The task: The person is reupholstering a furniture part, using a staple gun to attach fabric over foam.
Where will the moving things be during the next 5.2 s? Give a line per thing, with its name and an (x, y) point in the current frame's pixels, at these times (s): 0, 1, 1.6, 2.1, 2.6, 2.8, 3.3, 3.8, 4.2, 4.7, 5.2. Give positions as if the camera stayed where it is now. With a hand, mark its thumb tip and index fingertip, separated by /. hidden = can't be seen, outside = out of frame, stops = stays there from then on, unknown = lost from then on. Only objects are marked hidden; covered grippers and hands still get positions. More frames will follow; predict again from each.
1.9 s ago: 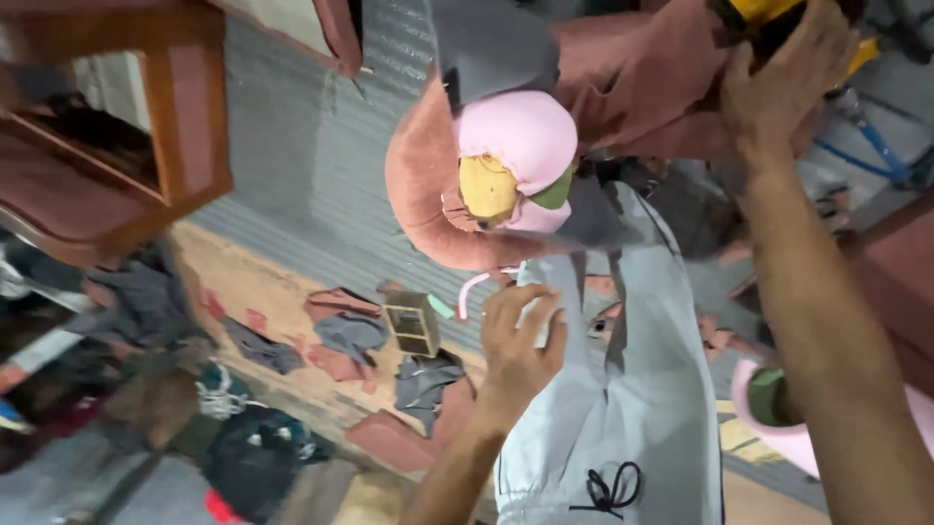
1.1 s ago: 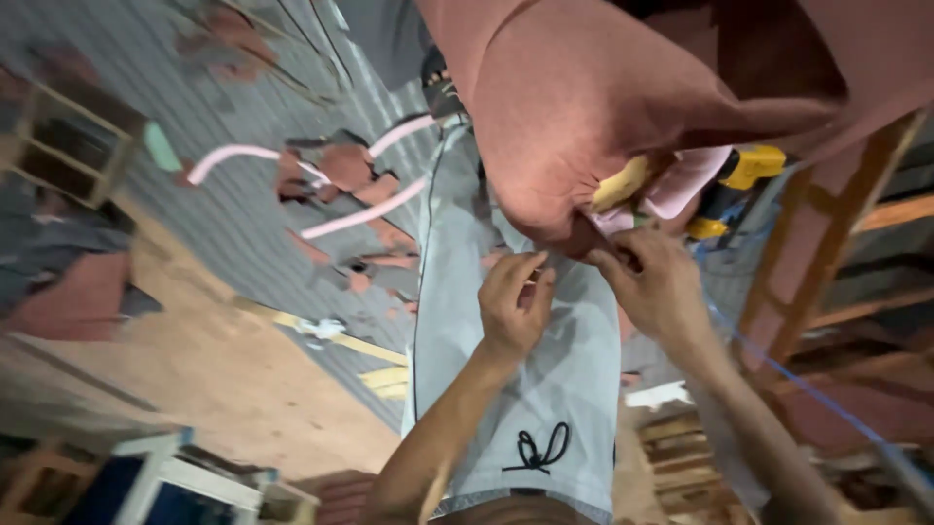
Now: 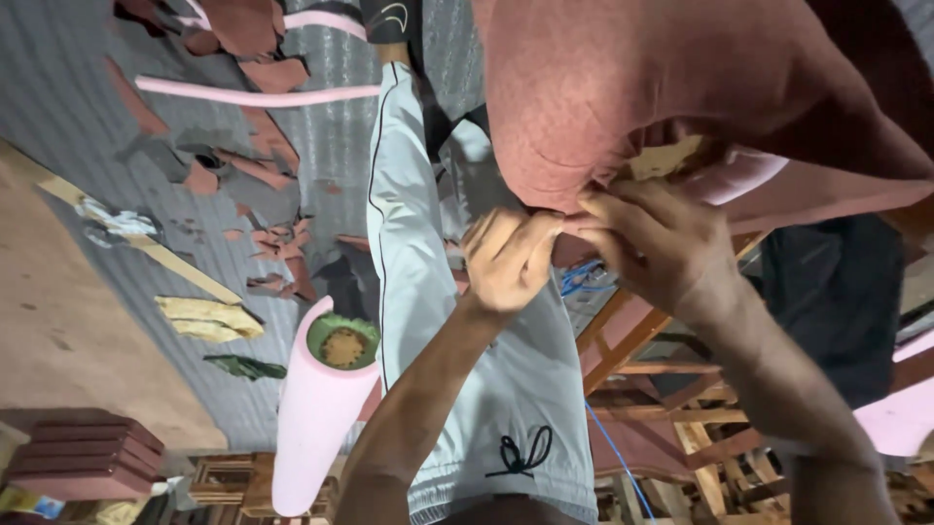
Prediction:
reddish-brown upholstery fabric: (628, 88) (609, 124) (595, 127) (600, 128) (597, 116) (589, 116) (597, 117) (585, 126) (588, 128) (601, 113) (598, 77)
left hand: (552, 226)/(555, 220) (545, 244)/(496, 193) (533, 248)/(524, 238) (543, 250)/(540, 235) (533, 235)/(534, 229) (534, 233)/(533, 233) (541, 243)/(540, 225) (575, 268)/(452, 154) (530, 248)/(469, 162) (585, 245)/(459, 142) (572, 199)/(462, 144)
right hand: (605, 220)/(601, 198) (603, 270)/(616, 223) (619, 238)/(630, 209) (596, 241)/(623, 207) (579, 244)/(577, 221) (578, 223)/(575, 217) (598, 220)/(592, 220) (578, 220)/(589, 221) (585, 221)/(596, 225) (586, 210)/(586, 211) (591, 200)/(587, 188)

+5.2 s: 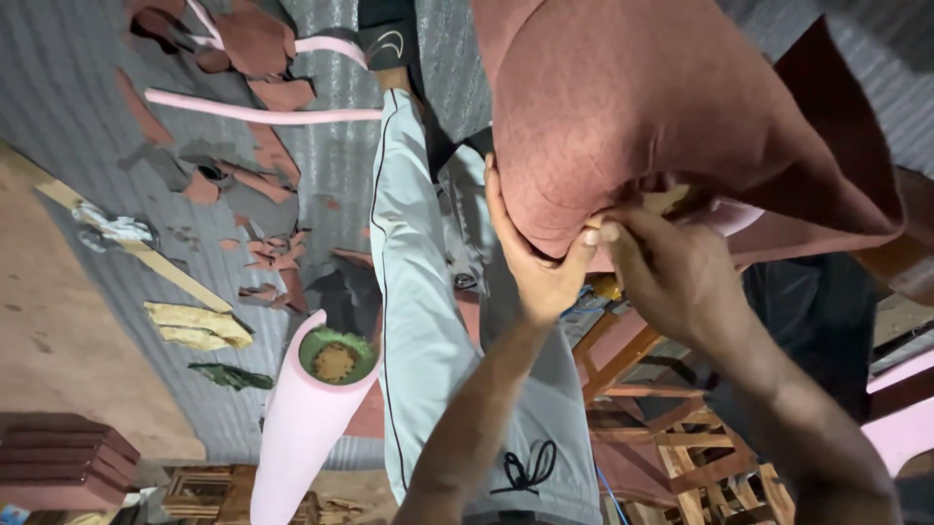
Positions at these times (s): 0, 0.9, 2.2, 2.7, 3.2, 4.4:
yellow pneumatic staple gun: (606, 287) (691, 276) (700, 308) (681, 231) (640, 235) (645, 288)
reddish-brown upholstery fabric: (628, 117) (639, 118) (647, 121) (701, 105) (701, 105) (709, 157)
left hand: (593, 228)/(489, 169) (600, 213)/(486, 181) (606, 225)/(492, 185) (511, 259)/(496, 216) (634, 369)/(617, 306) (593, 330)/(590, 310)
right hand: (613, 231)/(608, 219) (680, 274)/(702, 266) (678, 333)/(720, 301) (672, 267)/(735, 256) (640, 273)/(692, 272) (656, 337)/(676, 326)

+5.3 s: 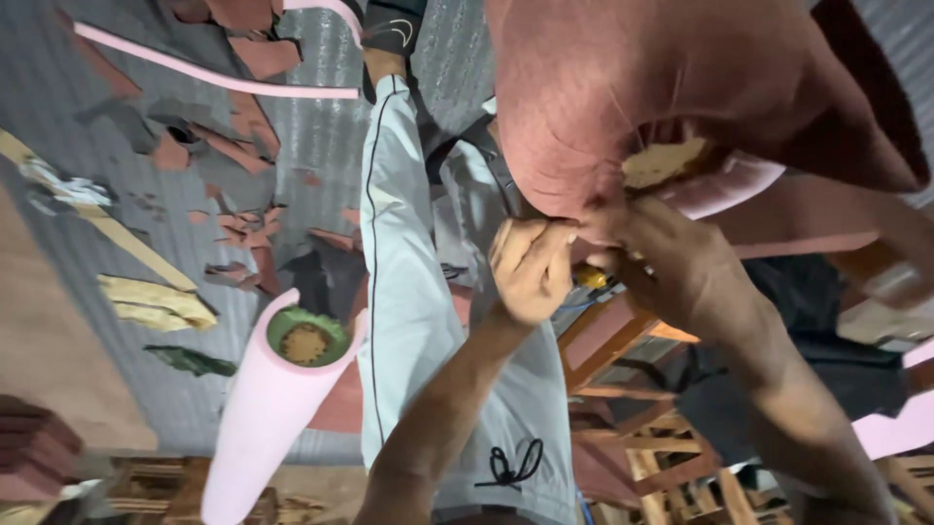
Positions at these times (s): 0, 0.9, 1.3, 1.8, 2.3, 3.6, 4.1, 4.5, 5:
yellow pneumatic staple gun: (591, 276) (591, 276) (591, 276) (591, 276) (591, 276) (591, 276) (591, 276) (591, 276) (605, 262)
reddish-brown upholstery fabric: (642, 88) (618, 78) (625, 84) (612, 74) (612, 62) (630, 63) (639, 72) (642, 53) (535, 119)
left hand: (565, 229)/(570, 224) (550, 221)/(516, 212) (544, 224)/(543, 216) (543, 219)/(541, 219) (531, 220)/(536, 213) (586, 216)/(487, 151) (572, 207)/(491, 157) (568, 187)/(491, 153) (597, 180)/(544, 137)
right hand: (608, 239)/(612, 215) (587, 222)/(604, 197) (612, 217)/(635, 206) (586, 225)/(579, 202) (593, 202)/(583, 188) (597, 227)/(594, 202) (596, 213)/(604, 210) (695, 248)/(710, 238) (481, 248)/(482, 235)

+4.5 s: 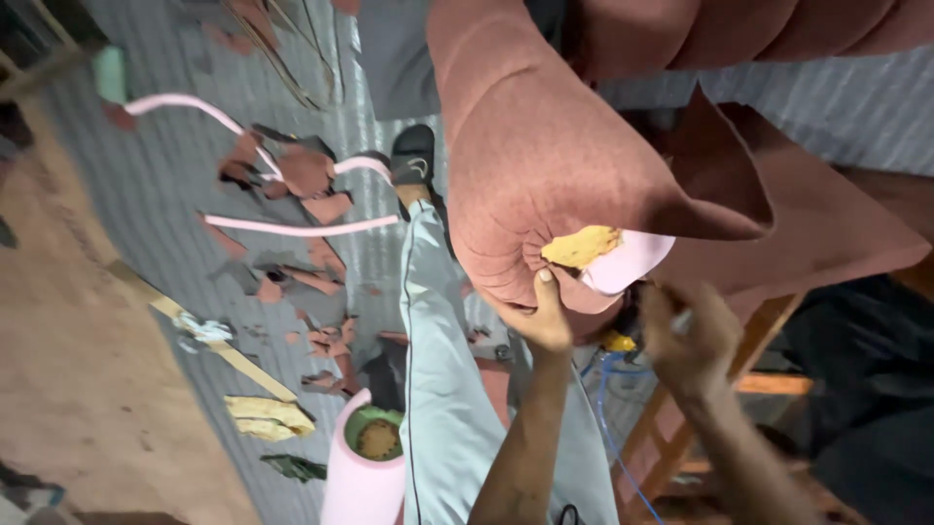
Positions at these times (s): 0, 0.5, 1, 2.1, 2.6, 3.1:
yellow pneumatic staple gun: (619, 343) (671, 340) hidden (580, 249) (706, 385) (577, 462)
reddish-brown upholstery fabric: (547, 175) (500, 240) (544, 264) hidden hidden (893, 158)
left hand: (542, 275)/(478, 268) (565, 263)/(516, 244) (555, 248)/(482, 243) unknown
right hand: (649, 294)/(656, 283) (510, 341)/(506, 331) unknown

